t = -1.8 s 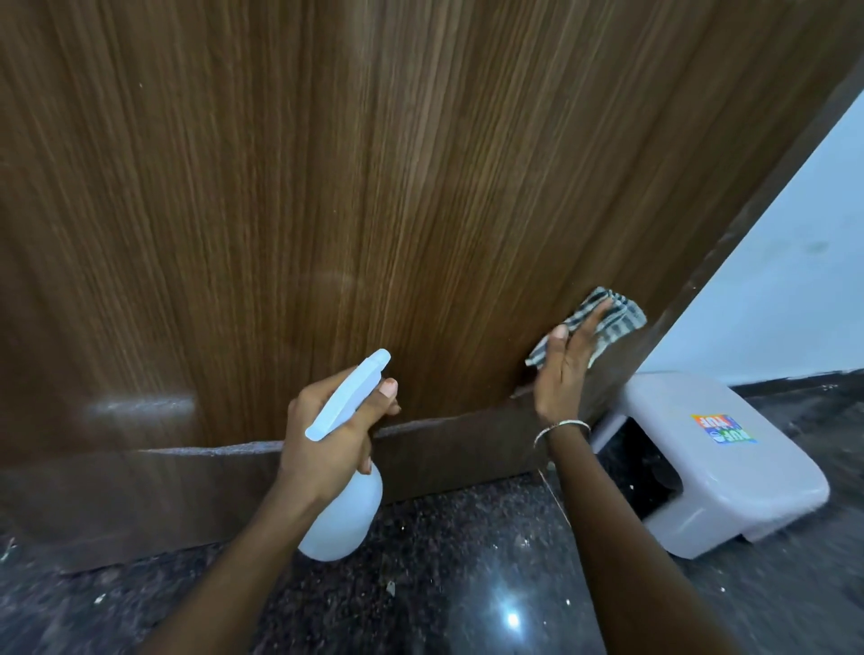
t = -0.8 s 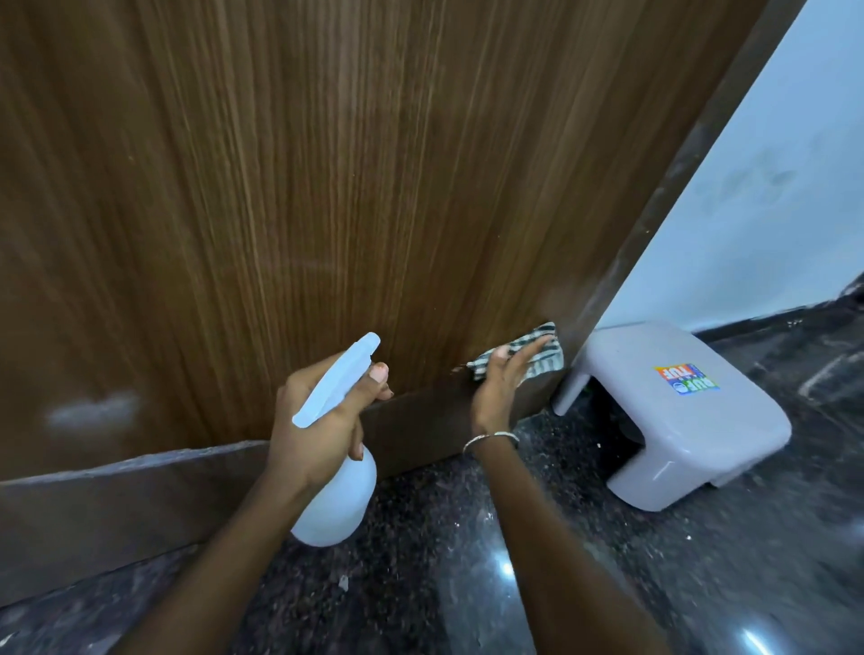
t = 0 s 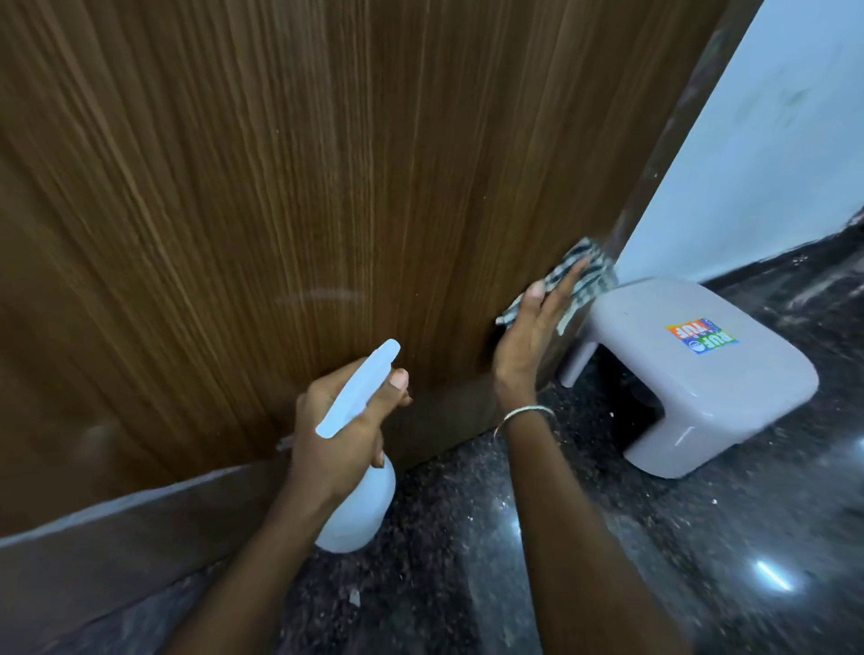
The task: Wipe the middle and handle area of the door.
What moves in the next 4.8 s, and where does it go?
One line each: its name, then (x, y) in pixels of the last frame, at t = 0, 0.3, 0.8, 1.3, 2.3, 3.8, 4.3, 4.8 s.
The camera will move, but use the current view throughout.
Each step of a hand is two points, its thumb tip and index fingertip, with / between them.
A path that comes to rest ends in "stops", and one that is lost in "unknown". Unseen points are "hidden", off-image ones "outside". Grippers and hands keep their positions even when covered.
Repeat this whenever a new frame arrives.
white spray bottle: (356, 462) (359, 494) (370, 518) (349, 534) (331, 519) (246, 571) (233, 580) (220, 589)
black and white checked cloth: (567, 284) (526, 384) (552, 326) (525, 380) (493, 363) hidden hidden (420, 449)
left hand: (397, 373)/(402, 379) (406, 406)/(402, 436) (428, 435)/(426, 445) (403, 442)/(404, 462) (376, 425)/(377, 444) (289, 458)/(293, 476) unknown
right hand: (541, 284)/(581, 266) (523, 370)/(554, 370) (541, 324)/(576, 309) (524, 368)/(551, 364) (473, 358)/(516, 342) unknown

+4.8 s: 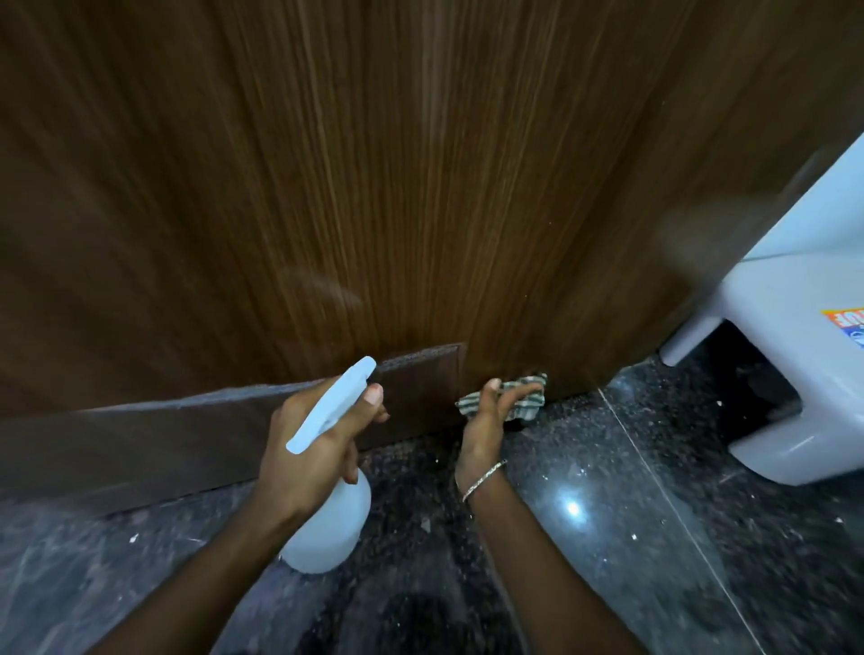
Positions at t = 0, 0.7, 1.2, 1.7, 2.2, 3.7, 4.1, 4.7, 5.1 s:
white spray bottle: (328, 481) (296, 500) (269, 516) (239, 527) (225, 535) (81, 582) (13, 613) outside outside
black and white checked cloth: (506, 398) (464, 412) (424, 346) (406, 428) (465, 416) (333, 401) (296, 369) (270, 374) (268, 418)
left hand: (379, 384)/(383, 401) (348, 403)/(359, 408) (323, 413)/(337, 411) (292, 417)/(309, 418) (277, 419)/(295, 433) (146, 440)/(167, 460) (69, 458)/(103, 467) (98, 490)/(91, 520) (50, 499)/(69, 510)
right hand: (495, 375)/(543, 380) (446, 452)/(435, 419) (423, 387)/(396, 357) (465, 461)/(427, 438) (499, 441)/(478, 425) (389, 442)/(348, 417) (338, 406)/(288, 379) (289, 414)/(243, 389) (296, 457)/(248, 425)

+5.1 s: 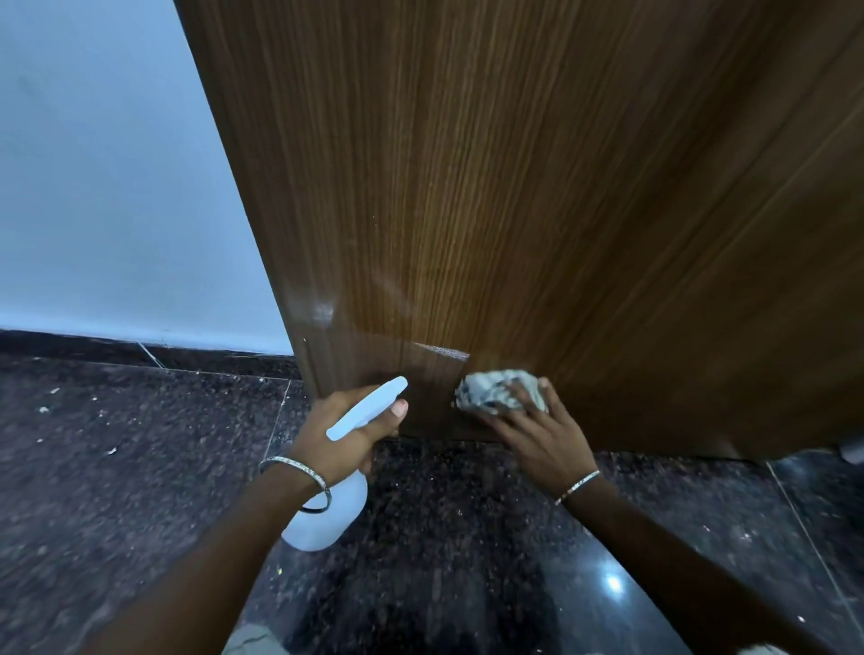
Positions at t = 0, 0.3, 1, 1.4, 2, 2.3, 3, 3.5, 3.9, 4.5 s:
white spray bottle: (337, 473) (328, 477) (292, 460) (260, 468) (221, 478) (218, 476) (225, 473) (214, 477) (243, 471) (254, 472)
black and white checked cloth: (498, 390) (511, 317) (428, 322) (391, 359) (356, 394) (317, 310) (409, 430) (312, 415) (458, 433) (388, 427)
left hand: (403, 400)/(402, 413) (393, 392)/(385, 422) (341, 384)/(336, 366) (310, 389)/(311, 375) (273, 392)/(272, 395) (259, 391)/(261, 382) (262, 390)/(265, 387) (258, 390)/(261, 397) (285, 391)/(286, 385) (300, 392)/(298, 384)
right hand: (514, 430)/(483, 391) (501, 351)/(480, 306) (433, 352)/(400, 321) (412, 387)/(373, 359) (387, 420)/(361, 399) (341, 345)/(294, 316) (441, 456)/(431, 434) (332, 451)/(305, 422) (491, 459)/(479, 437) (414, 461)/(394, 435)

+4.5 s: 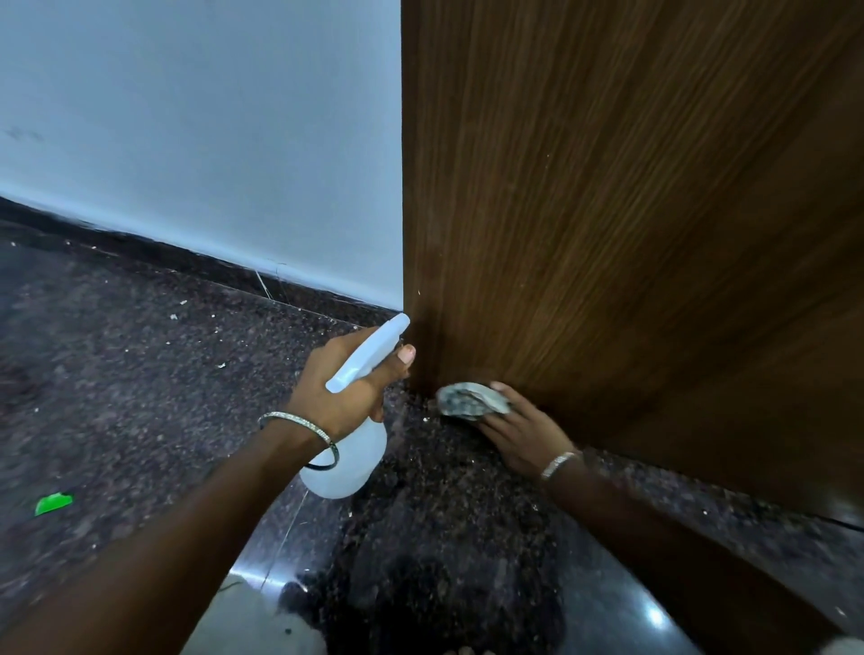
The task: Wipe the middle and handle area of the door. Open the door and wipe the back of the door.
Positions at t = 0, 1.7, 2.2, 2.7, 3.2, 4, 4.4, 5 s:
white spray bottle: (351, 417) (258, 289) hidden hidden hidden hidden hidden hidden
black and white checked cloth: (471, 401) outside hidden hidden hidden hidden hidden hidden
left hand: (407, 347)/(403, 338) (301, 121)/(326, 185) unknown
right hand: (494, 442)/(476, 411) (624, 51)/outside unknown

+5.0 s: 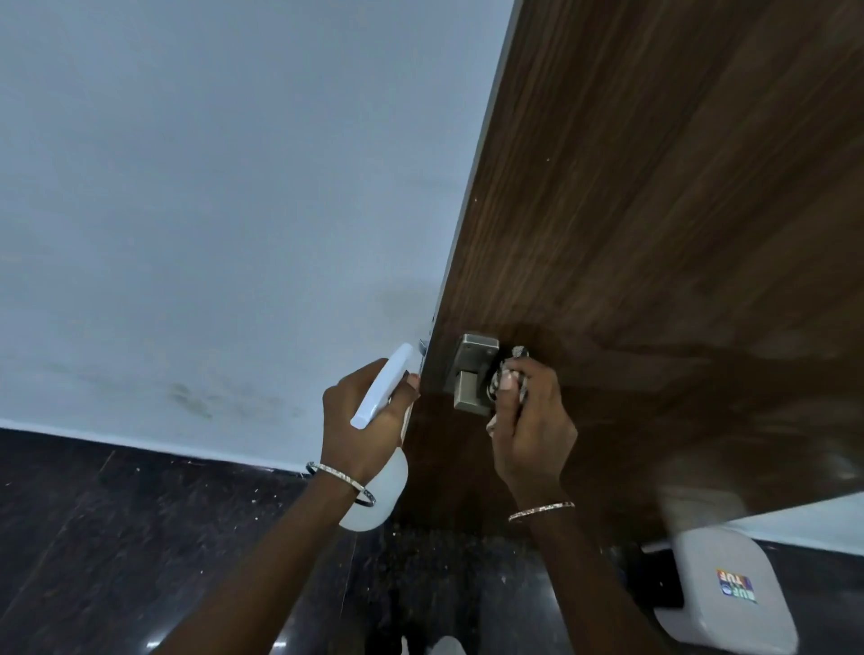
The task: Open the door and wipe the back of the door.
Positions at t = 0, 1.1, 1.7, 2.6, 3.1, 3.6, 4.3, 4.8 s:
white spray bottle: (378, 448) (364, 454) (350, 466) (345, 473) (299, 461) (289, 443) (327, 434) (323, 450)
black and white checked cloth: (508, 382) (487, 391) (492, 375) (562, 463) (436, 407) (414, 393) (472, 372) (451, 377)
left hand: (410, 376)/(411, 377) (396, 377)/(397, 382) (388, 387)/(390, 394) (381, 397)/(381, 399) (335, 384)/(339, 395) (317, 368)/(323, 378) (349, 356)/(355, 368) (347, 370)/(351, 379)
right hand: (514, 372)/(514, 360) (488, 374)/(497, 383) (481, 378)/(493, 382) (606, 458)/(585, 444) (427, 401)/(486, 394) (401, 397)/(432, 385) (441, 401)/(447, 369) (434, 363)/(459, 365)

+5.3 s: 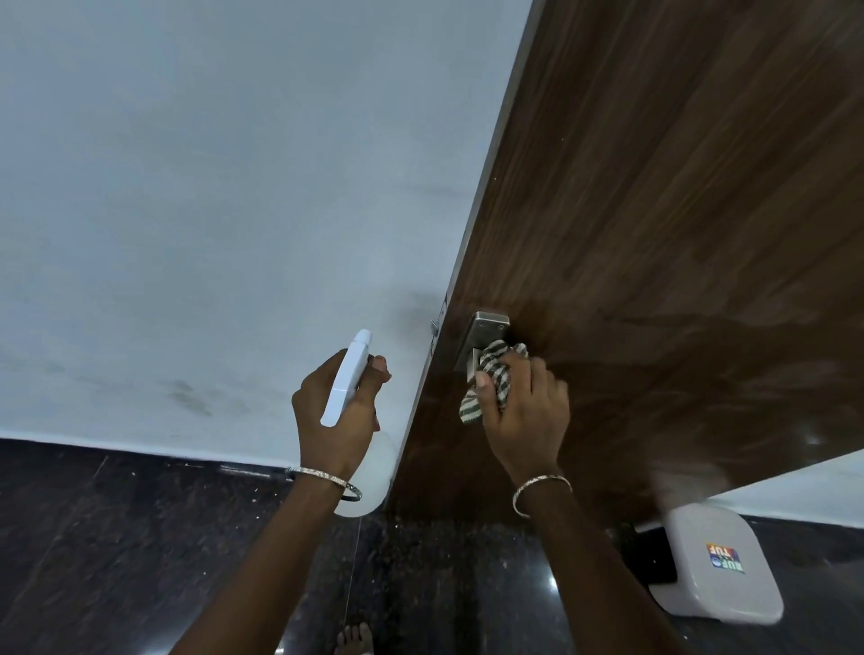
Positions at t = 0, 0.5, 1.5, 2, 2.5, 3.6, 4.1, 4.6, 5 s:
white spray bottle: (355, 434) (373, 510) outside outside outside outside outside outside outside
black and white checked cloth: (491, 375) (498, 398) outside outside hidden outside outside hidden hidden
brown wooden door: (655, 263) (703, 296) outside outside hidden outside outside stops
left hand: (376, 358)/(380, 366) (398, 415)/(399, 418) outside outside outside outside outside outside unknown
right hand: (487, 367)/(502, 361) (525, 376)/(494, 381) outside unknown

